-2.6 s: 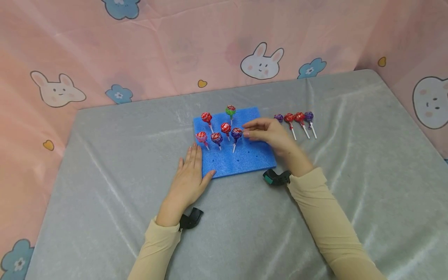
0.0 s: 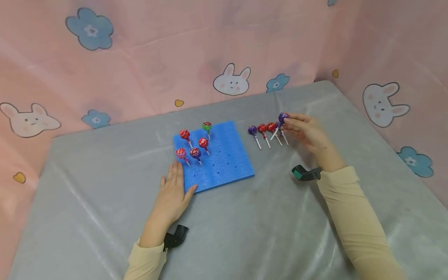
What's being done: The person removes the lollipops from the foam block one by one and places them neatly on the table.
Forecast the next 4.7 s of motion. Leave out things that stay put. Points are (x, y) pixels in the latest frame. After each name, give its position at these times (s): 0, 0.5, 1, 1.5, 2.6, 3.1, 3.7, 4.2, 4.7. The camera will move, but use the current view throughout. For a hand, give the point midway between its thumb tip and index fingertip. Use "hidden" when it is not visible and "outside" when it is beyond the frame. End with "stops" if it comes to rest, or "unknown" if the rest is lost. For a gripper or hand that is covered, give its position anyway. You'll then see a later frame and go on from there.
purple lollipop: (282, 120) (300, 116) (291, 122) (289, 125) stops
right hand: (289, 120) (306, 116) (296, 120) (292, 125) (296, 121) (268, 117) (227, 124) (217, 136) (212, 144)

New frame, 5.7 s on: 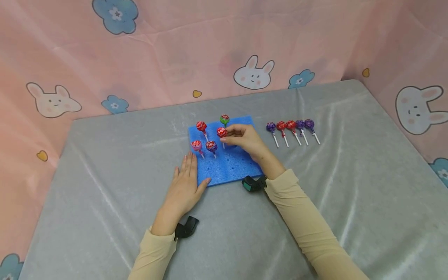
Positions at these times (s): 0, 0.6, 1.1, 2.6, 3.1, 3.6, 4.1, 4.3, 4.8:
red lollipop: (222, 134) (228, 128) (248, 131) (285, 146) (283, 149) stops
right hand: (229, 137) (234, 133) (255, 137) (293, 150) (292, 152) stops

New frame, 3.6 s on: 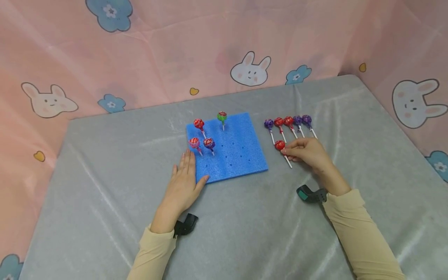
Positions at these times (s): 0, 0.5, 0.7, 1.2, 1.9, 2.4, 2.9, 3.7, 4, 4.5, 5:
right hand: (290, 151) (289, 152) (289, 153) (291, 151) (291, 152) (290, 145) (263, 134) (220, 143) (217, 144) (218, 143) (221, 139)

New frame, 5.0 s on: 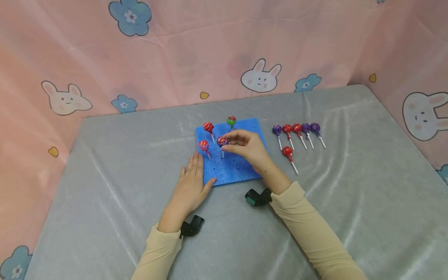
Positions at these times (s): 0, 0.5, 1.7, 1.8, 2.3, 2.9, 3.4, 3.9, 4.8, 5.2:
purple lollipop: (223, 143) (227, 142) (299, 142) (305, 140) (330, 133) (329, 125) (326, 128) stops
right hand: (230, 143) (235, 142) (307, 140) (314, 140) (337, 132) (336, 123) (333, 124) (332, 123) (333, 123) (337, 121)

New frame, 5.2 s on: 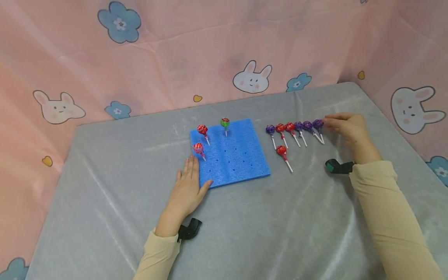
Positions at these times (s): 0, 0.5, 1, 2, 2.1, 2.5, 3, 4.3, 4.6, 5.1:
green lollipop: (225, 124) (225, 124) (225, 124) (225, 124) (225, 124) (225, 123) (225, 123) (226, 119) (235, 120) (266, 119)
right hand: (328, 118) (311, 114) (273, 119) (239, 123) (237, 123) (232, 124) (232, 124) (234, 119) (243, 119) (274, 119)

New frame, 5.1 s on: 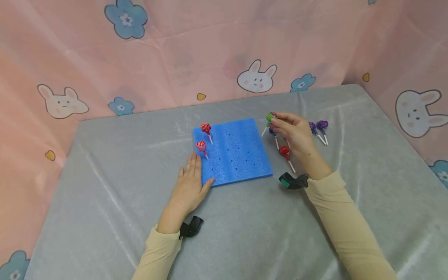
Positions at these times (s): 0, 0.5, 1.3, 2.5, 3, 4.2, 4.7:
green lollipop: (270, 119) (298, 125) (296, 146) (294, 149) stops
right hand: (279, 118) (305, 124) (303, 143) (299, 147) (300, 149) (304, 144) (297, 137)

